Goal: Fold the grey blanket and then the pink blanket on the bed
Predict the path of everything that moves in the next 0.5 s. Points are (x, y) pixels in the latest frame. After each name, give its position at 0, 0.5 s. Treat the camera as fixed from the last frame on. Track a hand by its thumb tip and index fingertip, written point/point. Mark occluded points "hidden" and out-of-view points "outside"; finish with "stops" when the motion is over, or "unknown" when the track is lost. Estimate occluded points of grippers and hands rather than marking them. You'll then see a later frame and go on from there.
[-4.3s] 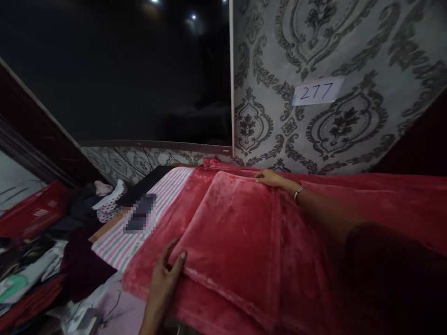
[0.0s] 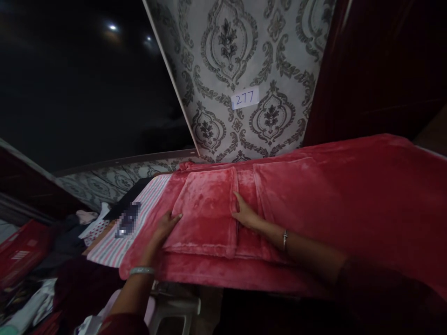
left hand: (180, 214)/(177, 216) (258, 228)/(258, 234)
right hand: (233, 217)/(232, 192) (282, 197)/(278, 198)

